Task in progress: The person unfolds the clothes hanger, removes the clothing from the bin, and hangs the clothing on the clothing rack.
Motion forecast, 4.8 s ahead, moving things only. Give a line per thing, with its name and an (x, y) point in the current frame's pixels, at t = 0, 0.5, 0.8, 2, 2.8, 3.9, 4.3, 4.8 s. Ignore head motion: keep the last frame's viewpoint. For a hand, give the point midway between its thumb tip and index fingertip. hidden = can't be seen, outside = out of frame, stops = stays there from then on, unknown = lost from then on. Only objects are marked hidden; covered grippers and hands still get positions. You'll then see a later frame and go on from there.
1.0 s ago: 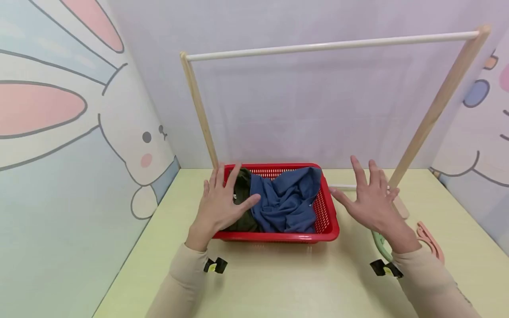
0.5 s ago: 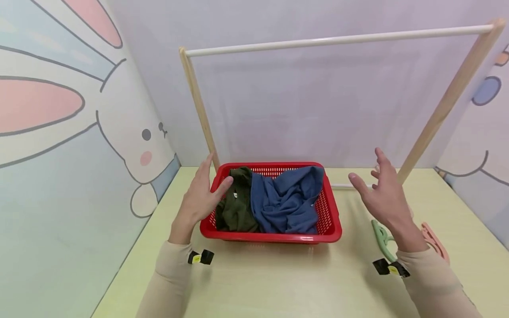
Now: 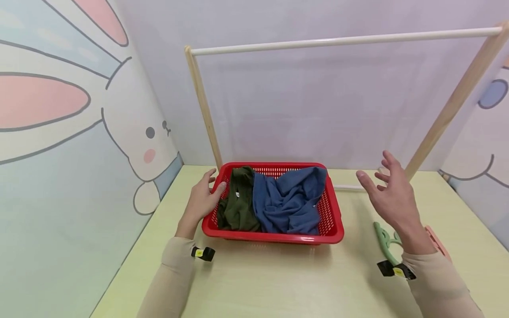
pink folding clothes hanger: (436, 242) (436, 242) (436, 242) (436, 242) (436, 242) (436, 242) (419, 250) (419, 250)
right hand: (377, 162) (378, 162) (380, 162) (446, 193) (448, 222) (440, 237) (438, 240) (437, 241)

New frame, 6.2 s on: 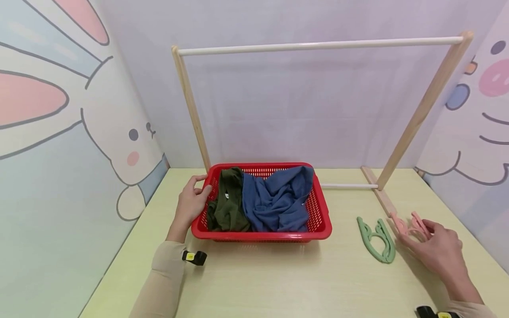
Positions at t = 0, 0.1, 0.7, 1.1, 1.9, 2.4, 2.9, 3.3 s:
pink folding clothes hanger: (413, 231) (413, 230) (406, 209) (379, 173) (343, 154) (341, 155) (332, 155) (322, 157)
left hand: (207, 182) (207, 182) (208, 182) (207, 182) (208, 182) (205, 176) (247, 159) (265, 158)
right hand: (419, 229) (420, 228) (412, 207) (382, 171) (342, 151) (342, 151) (331, 152) (322, 155)

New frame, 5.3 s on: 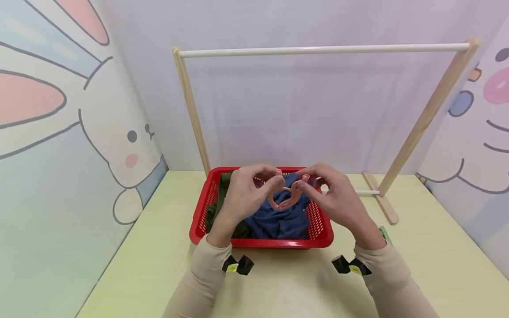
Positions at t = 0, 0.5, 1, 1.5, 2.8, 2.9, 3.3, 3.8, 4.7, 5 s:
pink folding clothes hanger: (285, 198) (281, 198) (283, 197) (282, 191) (283, 177) (283, 176) (284, 172) (287, 169) (292, 163) (291, 161)
left hand: (283, 179) (275, 172) (270, 169) (262, 163) (251, 156) (251, 155) (248, 153) (246, 157) (250, 178) (253, 182)
right hand: (300, 184) (307, 183) (318, 178) (323, 171) (331, 167) (332, 167) (333, 167) (335, 166) (344, 162) (344, 162)

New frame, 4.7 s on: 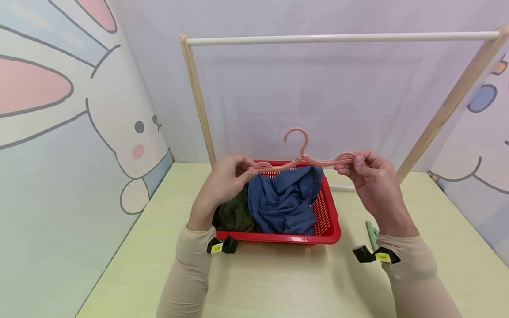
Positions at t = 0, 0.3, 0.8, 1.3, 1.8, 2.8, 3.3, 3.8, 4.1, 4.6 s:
pink folding clothes hanger: (301, 158) (301, 156) (300, 150) (296, 149) (296, 149) (289, 154) (292, 158) (291, 157) (291, 157) (287, 155)
left hand: (257, 172) (261, 176) (261, 176) (257, 173) (268, 168) (275, 168) (276, 172) (274, 172) (274, 171) (271, 169)
right hand: (356, 159) (356, 158) (349, 159) (342, 163) (344, 161) (330, 163) (327, 170) (327, 172) (329, 170) (339, 164)

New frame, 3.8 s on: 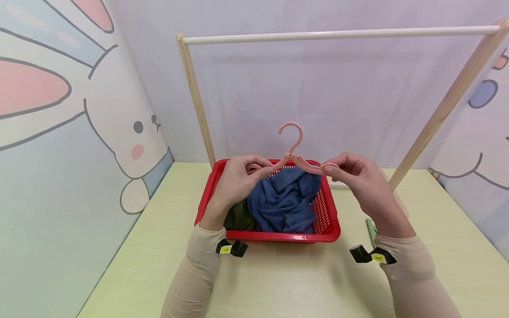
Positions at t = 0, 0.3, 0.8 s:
right hand: (326, 170) (328, 169) (338, 162)

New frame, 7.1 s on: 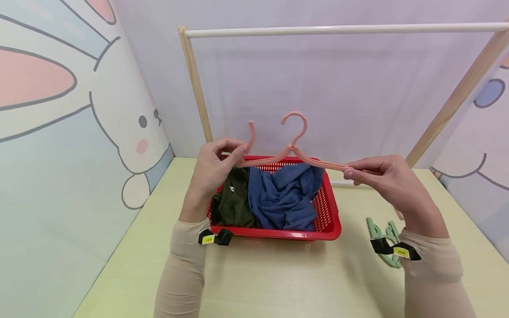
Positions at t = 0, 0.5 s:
pink folding clothes hanger: (292, 148) (304, 141)
left hand: (247, 149) (234, 146)
right hand: (349, 174) (361, 171)

